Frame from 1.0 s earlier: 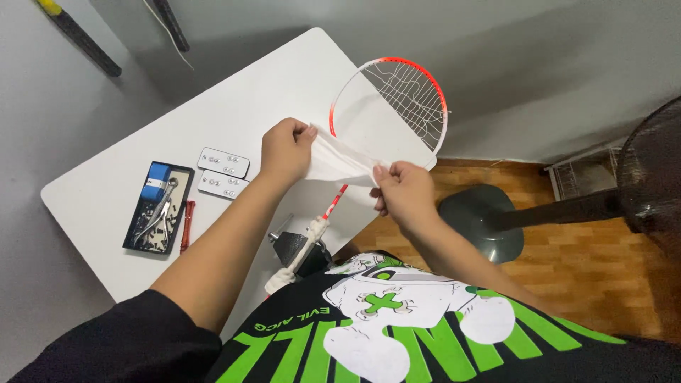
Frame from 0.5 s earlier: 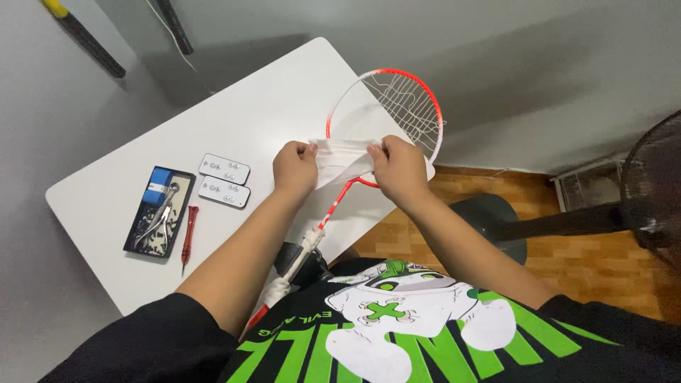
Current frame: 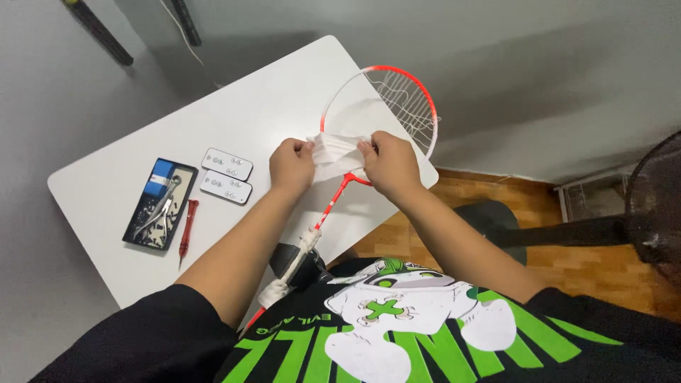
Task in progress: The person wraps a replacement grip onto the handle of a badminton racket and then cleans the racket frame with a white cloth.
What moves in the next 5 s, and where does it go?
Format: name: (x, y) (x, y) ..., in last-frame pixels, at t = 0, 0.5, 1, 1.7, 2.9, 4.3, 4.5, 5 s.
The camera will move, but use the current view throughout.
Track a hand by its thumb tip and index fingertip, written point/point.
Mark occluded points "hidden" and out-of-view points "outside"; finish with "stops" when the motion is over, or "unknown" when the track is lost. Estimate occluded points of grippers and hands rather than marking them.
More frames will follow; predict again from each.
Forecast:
white cloth: (336, 155) (336, 155) (329, 136) (357, 97) (424, 124) (319, 158) (302, 179) (312, 188)
left hand: (309, 144)/(303, 150) (308, 139)/(302, 145) (295, 122)/(291, 129) (332, 86)/(324, 95) (413, 78)/(414, 76) (285, 127)/(274, 127) (262, 144)/(253, 147) (284, 158)/(277, 162)
right hand: (360, 146)/(372, 155) (360, 142)/(373, 152) (358, 122)/(370, 133) (388, 92)/(399, 108) (442, 136)/(448, 150) (348, 169)/(356, 184) (333, 174)/(339, 186) (333, 180)/(336, 190)

